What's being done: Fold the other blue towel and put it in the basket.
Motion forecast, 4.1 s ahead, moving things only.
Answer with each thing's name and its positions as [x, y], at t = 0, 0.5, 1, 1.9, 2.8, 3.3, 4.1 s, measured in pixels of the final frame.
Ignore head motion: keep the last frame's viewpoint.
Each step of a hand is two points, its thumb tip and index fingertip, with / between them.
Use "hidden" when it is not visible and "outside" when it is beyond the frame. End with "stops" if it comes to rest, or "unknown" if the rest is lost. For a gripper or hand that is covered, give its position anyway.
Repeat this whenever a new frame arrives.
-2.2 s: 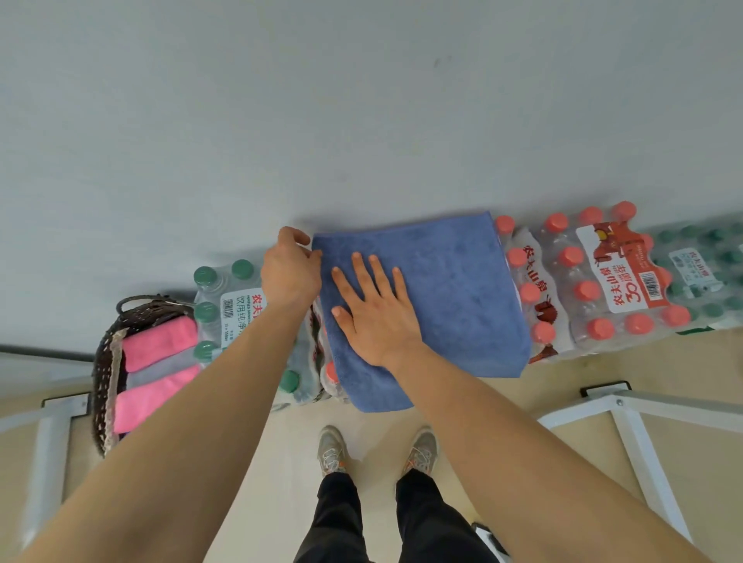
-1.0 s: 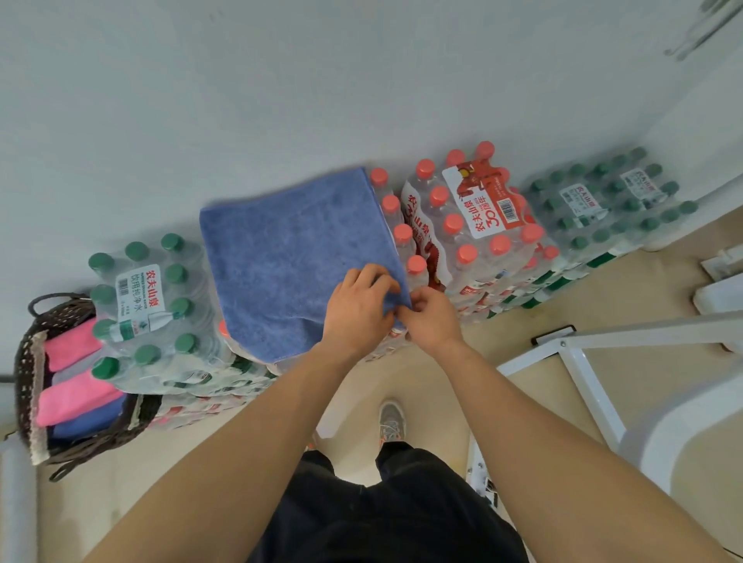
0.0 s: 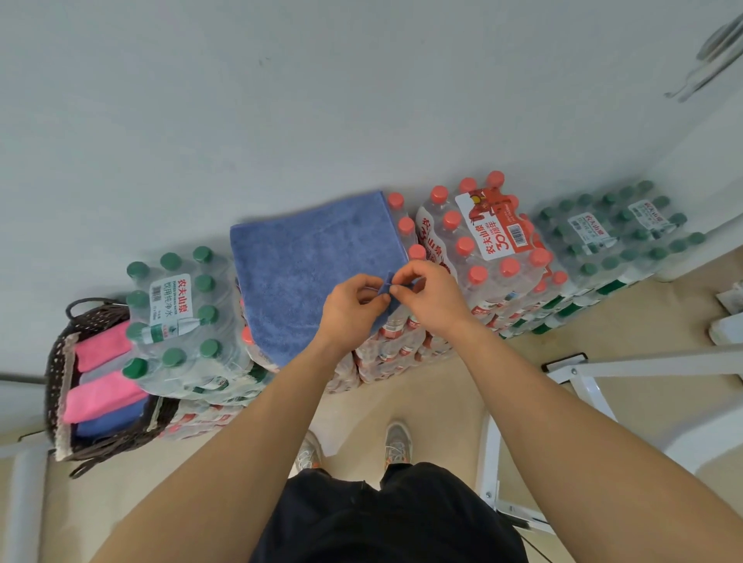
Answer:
blue towel: [316, 269] [315, 268] [316, 270] [307, 263] [261, 205] [289, 154] [341, 180]
left hand: [386, 289]/[387, 289] [381, 280]/[385, 283] [385, 287]/[385, 286] [364, 265]/[368, 262] [253, 191]/[224, 181] [287, 216]/[266, 203] [248, 224]/[238, 205]
right hand: [392, 288]/[392, 284] [397, 278]/[397, 279] [398, 275]/[398, 276] [375, 256]/[371, 261] [227, 81]/[229, 99] outside/[227, 14] outside/[383, 17]

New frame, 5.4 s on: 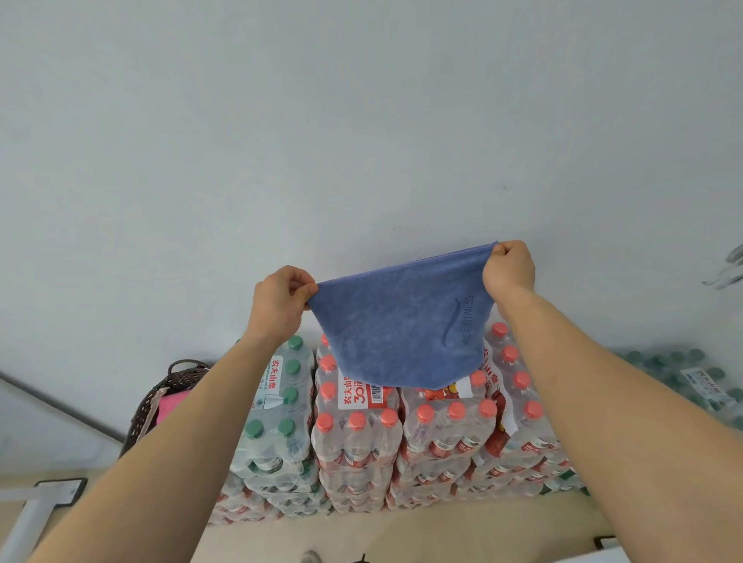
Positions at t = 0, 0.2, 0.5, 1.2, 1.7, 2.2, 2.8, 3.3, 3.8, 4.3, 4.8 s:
blue towel: [403, 322] [394, 313] [387, 264] [392, 326] [398, 307] [395, 370] [397, 349] [395, 346] [395, 347] [391, 373] [395, 374]
left hand: [309, 286]/[310, 287] [299, 269]/[300, 268] [269, 224]/[279, 210] [288, 253]/[301, 243] [295, 293]/[311, 291] [314, 388]/[325, 388] [322, 316]/[329, 315] [334, 329]/[316, 325] [329, 366]/[323, 372] [329, 381]/[324, 369] [368, 365]/[352, 338]
right hand: [504, 247]/[496, 250] [496, 244]/[486, 249] [497, 210]/[488, 213] [502, 247]/[492, 251] [503, 287]/[494, 287] [483, 382]/[466, 378] [472, 320]/[464, 318] [458, 327]/[467, 324] [457, 364]/[467, 378] [439, 358]/[451, 339] [424, 360]/[430, 335]

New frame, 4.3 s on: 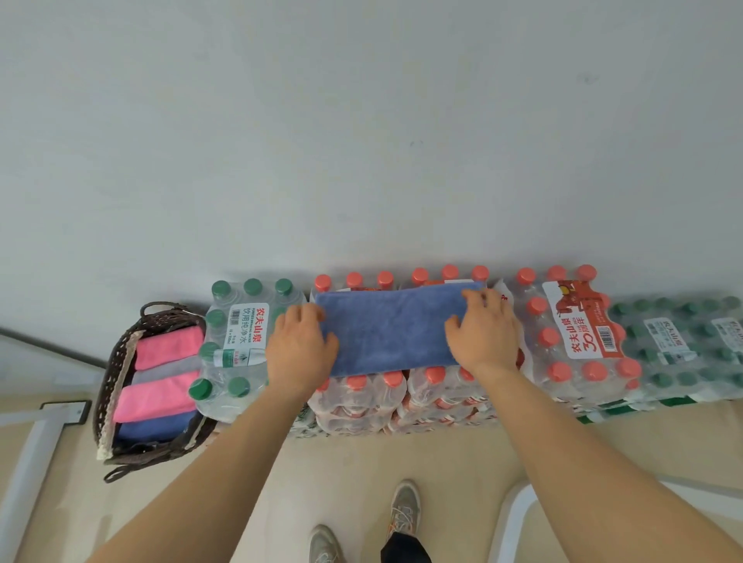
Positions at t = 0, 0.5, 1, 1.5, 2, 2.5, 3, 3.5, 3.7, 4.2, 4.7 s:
blue towel: [397, 329] [401, 328] [401, 328] [401, 328] [403, 328] [334, 329] [300, 329] [335, 327] [349, 322] [343, 322] [350, 325]
left hand: [324, 338]/[317, 323] [369, 318]/[351, 285] [402, 328]/[385, 296] [347, 323]/[305, 306] [336, 322]/[318, 317] [259, 316]/[253, 320] [232, 302]/[222, 300] [312, 294]/[307, 299] [351, 306]/[340, 317] [379, 323]/[378, 330] [343, 313]/[341, 294]
right hand: [456, 314]/[472, 290] [436, 314]/[444, 283] [411, 318]/[417, 285] [416, 317]/[423, 284] [406, 322]/[412, 286] [307, 348]/[314, 306] [299, 353]/[298, 313] [366, 343]/[370, 306] [366, 349]/[370, 309] [395, 313]/[389, 290] [363, 324]/[369, 292]

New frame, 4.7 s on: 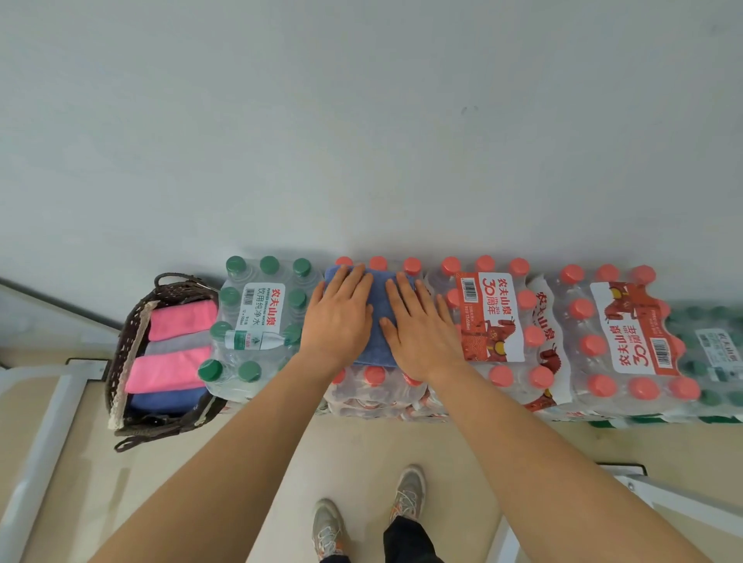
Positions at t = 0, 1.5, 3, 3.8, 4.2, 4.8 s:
blue towel: [371, 316] [370, 340] [366, 326] [345, 335] [368, 339] [371, 335]
left hand: [365, 302]/[363, 280] [350, 332]/[351, 284] [342, 352]/[335, 301] [334, 358]/[337, 325] [353, 292]/[350, 286] [360, 300]/[347, 303]
right hand: [386, 316]/[395, 280] [384, 336]/[368, 290] [392, 348]/[384, 290] [357, 316]/[355, 288] [366, 312]/[364, 282] [370, 319]/[370, 299]

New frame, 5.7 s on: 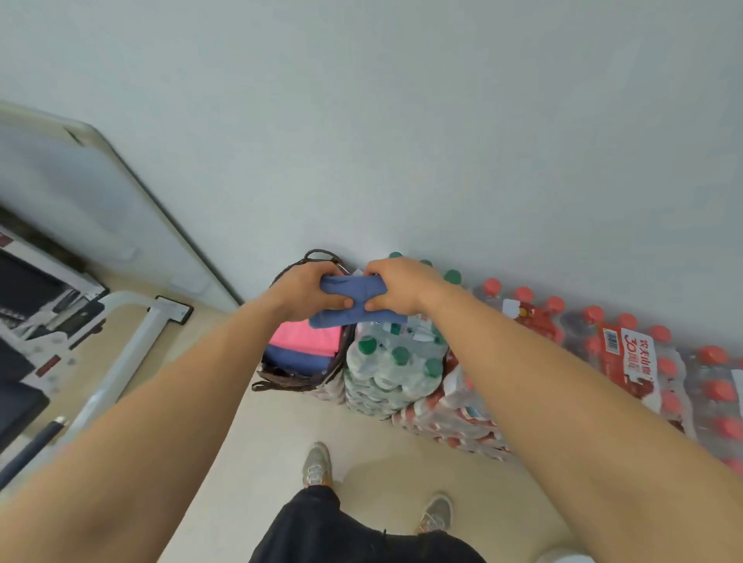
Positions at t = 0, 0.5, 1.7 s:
blue towel: [354, 300] [310, 297] [315, 301]
left hand: [348, 304]/[341, 290] [288, 290]/[290, 277] [292, 299]/[299, 295]
right hand: [366, 307]/[367, 289] [327, 293]/[328, 283] [326, 304]/[330, 291]

